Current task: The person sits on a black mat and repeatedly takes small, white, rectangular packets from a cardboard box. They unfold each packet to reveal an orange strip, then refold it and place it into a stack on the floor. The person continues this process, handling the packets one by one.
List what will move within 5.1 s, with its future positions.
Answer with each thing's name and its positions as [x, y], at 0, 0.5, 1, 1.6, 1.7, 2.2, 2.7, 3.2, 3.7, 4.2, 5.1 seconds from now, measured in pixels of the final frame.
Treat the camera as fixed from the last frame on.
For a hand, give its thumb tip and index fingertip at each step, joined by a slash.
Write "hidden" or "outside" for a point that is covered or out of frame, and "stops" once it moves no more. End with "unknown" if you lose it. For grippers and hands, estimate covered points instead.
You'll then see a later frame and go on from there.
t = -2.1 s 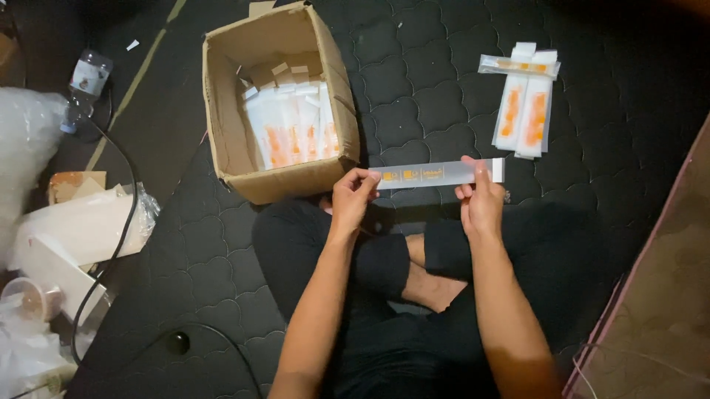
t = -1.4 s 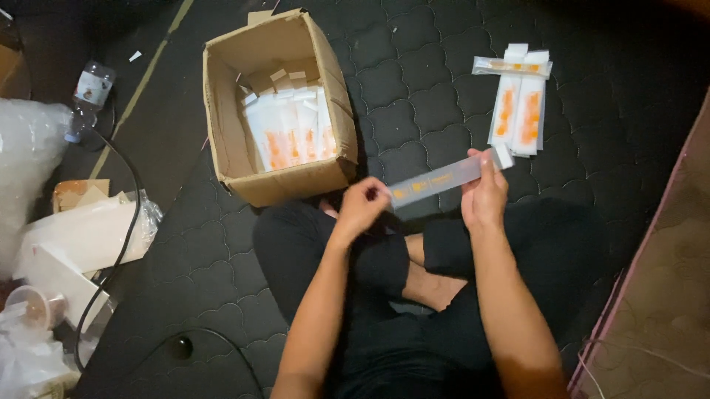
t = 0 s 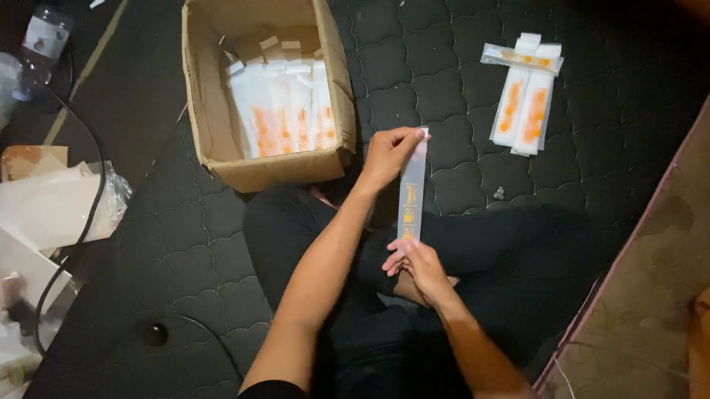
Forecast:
clear plastic sleeve with orange print: [412, 191] [410, 191] [411, 190] [409, 207] [418, 210] [413, 184] [406, 186] [408, 190] [408, 190] [406, 189] [428, 170]
left hand: [422, 135]/[427, 137] [419, 135]/[422, 133] [420, 136]/[423, 135] [431, 149]/[438, 157] [433, 158]/[437, 165] [422, 135]/[439, 139] [408, 124]/[425, 136] [413, 131]/[429, 143] [415, 131]/[430, 143] [412, 131]/[427, 143] [375, 167]/[376, 164]
right hand: [408, 240]/[389, 245] [408, 240]/[389, 245] [407, 240]/[388, 245] [445, 180]/[409, 181] [434, 171]/[410, 177] [422, 154]/[417, 155] [406, 221]/[390, 219] [407, 243]/[391, 240] [406, 243]/[390, 240] [405, 241]/[390, 239] [481, 175]/[467, 176]

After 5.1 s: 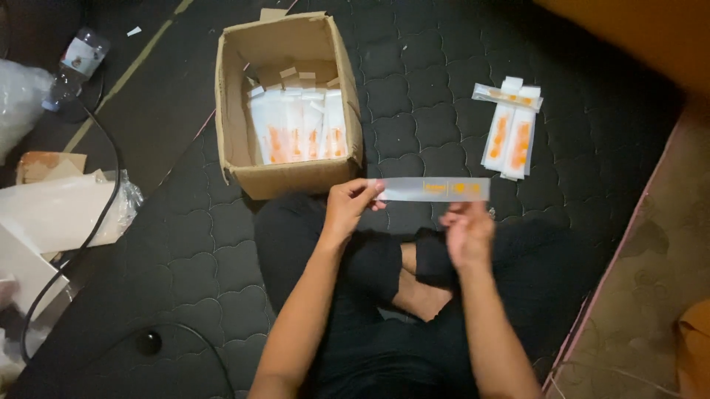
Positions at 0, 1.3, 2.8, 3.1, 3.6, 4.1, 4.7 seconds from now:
clear plastic sleeve with orange print: [430, 190] [424, 186] [476, 141] [493, 120] [481, 136] [490, 132] [491, 131]
narrow filled packet with orange print: [507, 98] [507, 98] [507, 98] [507, 98] [490, 110] [502, 78] [492, 106]
left hand: [382, 186]/[382, 184] [369, 186]/[369, 186] [422, 121]/[417, 103] [448, 130]/[444, 117] [452, 109]/[455, 104] [458, 92]/[463, 85] [455, 116]/[453, 114]
right hand: [479, 196]/[466, 196] [462, 178]/[456, 177] [470, 143]/[471, 124] [493, 141]/[489, 124] [473, 154]/[466, 146] [487, 140]/[489, 129] [481, 140]/[479, 137]

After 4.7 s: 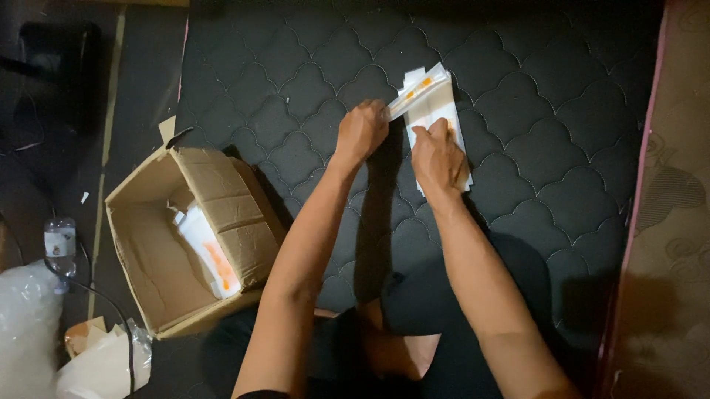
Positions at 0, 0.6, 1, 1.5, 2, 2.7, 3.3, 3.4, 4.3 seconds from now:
clear plastic sleeve with orange print: [420, 131] [435, 124] stops
clear plastic sleeve with orange print: hidden hidden hidden hidden hidden [175, 259] [324, 291] [343, 289] [358, 254]
narrow filled packet with orange print: [416, 92] [429, 103] [430, 92] stops
left hand: [383, 116]/[381, 112] [394, 113]/[392, 108] [327, 148]/[317, 124] [197, 211]/[200, 199] [246, 202]/[226, 182] [137, 253]/[150, 240] [307, 298]/[310, 296] [316, 290]/[321, 291] [310, 266]/[314, 265]
right hand: [419, 138]/[417, 133] [411, 134]/[411, 135] [385, 144]/[387, 144] [181, 217]/[179, 214] [256, 187]/[251, 165] [202, 274]/[214, 281] [327, 297]/[311, 294] [327, 298]/[312, 293] [405, 229]/[409, 225]

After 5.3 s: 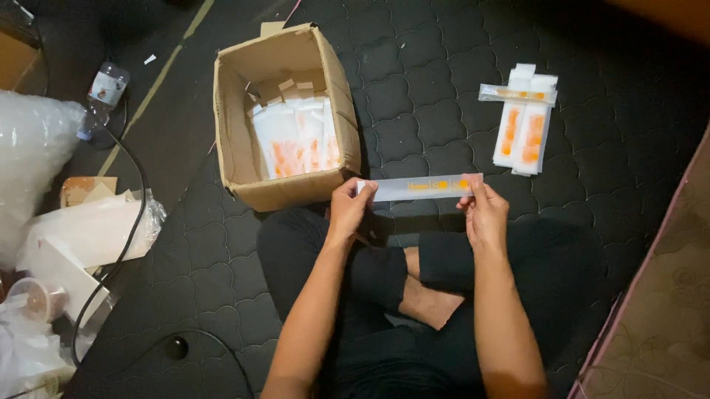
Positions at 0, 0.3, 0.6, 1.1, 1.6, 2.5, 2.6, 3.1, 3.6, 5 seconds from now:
clear plastic sleeve with orange print: [420, 187] [420, 188] [419, 189] [433, 207] [415, 203] [408, 213] [407, 213] [407, 214] [419, 209] [444, 181]
left hand: [376, 185]/[377, 189] [374, 187]/[376, 189] [374, 188]/[374, 191] [415, 207]/[419, 196] [422, 150]/[420, 151] [414, 156]/[414, 156] [413, 156]/[413, 156] [413, 157]/[412, 156] [394, 170]/[398, 164] [388, 186]/[388, 187]
right hand: [477, 179]/[469, 176] [477, 179]/[470, 177] [473, 182]/[470, 180] [434, 180]/[434, 179] [410, 203]/[404, 206] [404, 242]/[398, 241] [404, 243]/[397, 241] [404, 244]/[398, 241] [428, 239]/[425, 239] [479, 168]/[469, 169]

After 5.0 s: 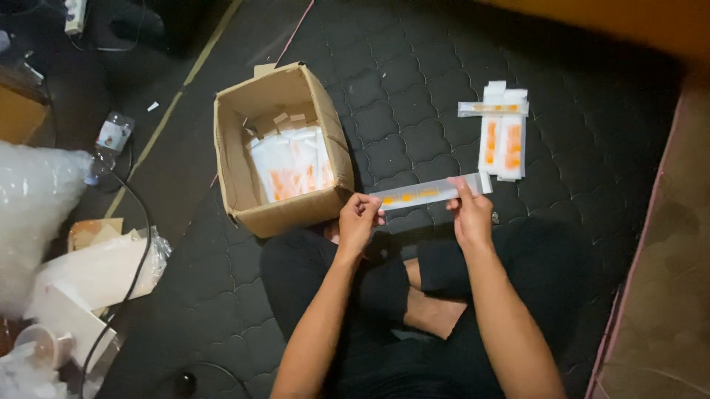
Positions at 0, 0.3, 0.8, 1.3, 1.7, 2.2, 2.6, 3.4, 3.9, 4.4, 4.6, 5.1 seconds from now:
clear plastic sleeve with orange print: [429, 193] [430, 190] [430, 188] [439, 200] [413, 208] [406, 208] [402, 208] [396, 209] [396, 211] [416, 216] [420, 198] [405, 204]
left hand: [377, 201]/[378, 202] [377, 200]/[377, 201] [377, 199]/[378, 200] [392, 226]/[392, 226] [409, 201]/[411, 197] [396, 163]/[396, 169] [392, 167]/[392, 172] [389, 168]/[389, 171] [389, 169]/[389, 172] [411, 217]/[410, 218] [401, 176]/[406, 176] [404, 175]/[404, 181]
right hand: [460, 178]/[451, 179] [459, 178]/[451, 177] [457, 177]/[450, 175] [460, 177]/[454, 175] [402, 212]/[399, 212] [412, 237]/[401, 243] [409, 253]/[400, 257] [396, 259]/[394, 265] [398, 260]/[394, 264] [403, 208]/[400, 214] [435, 163]/[405, 176] [414, 202]/[394, 204]

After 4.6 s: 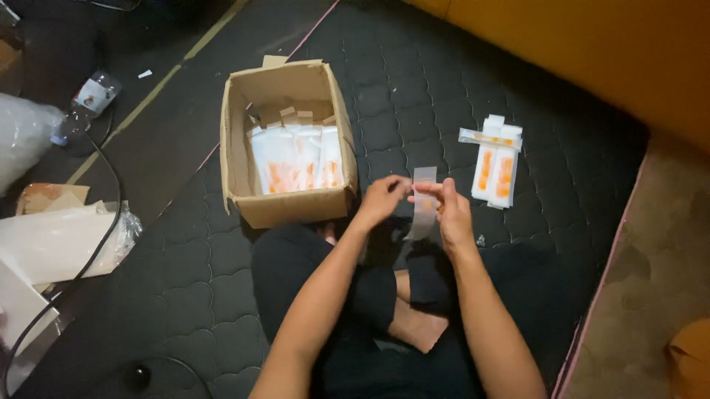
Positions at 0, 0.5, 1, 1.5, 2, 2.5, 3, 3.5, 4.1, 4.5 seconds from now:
clear plastic sleeve with orange print: [424, 207] [408, 211] [399, 229] [398, 230] [399, 229] [427, 224] [437, 218] [438, 211] stops
left hand: [405, 184]/[409, 185] [410, 183]/[409, 189] [407, 185]/[405, 189] [407, 185]/[405, 187] [408, 185]/[406, 187] [395, 196]/[395, 197] [396, 212]/[396, 212] [386, 212]/[387, 213] stops
right hand: [448, 174]/[415, 183] [419, 210]/[398, 210] [401, 258]/[381, 260] [402, 257]/[382, 262] [399, 257]/[380, 261] [452, 248]/[453, 257] [416, 218]/[403, 227] [458, 203]/[447, 200] [463, 202]/[458, 198] [464, 203]/[459, 198]

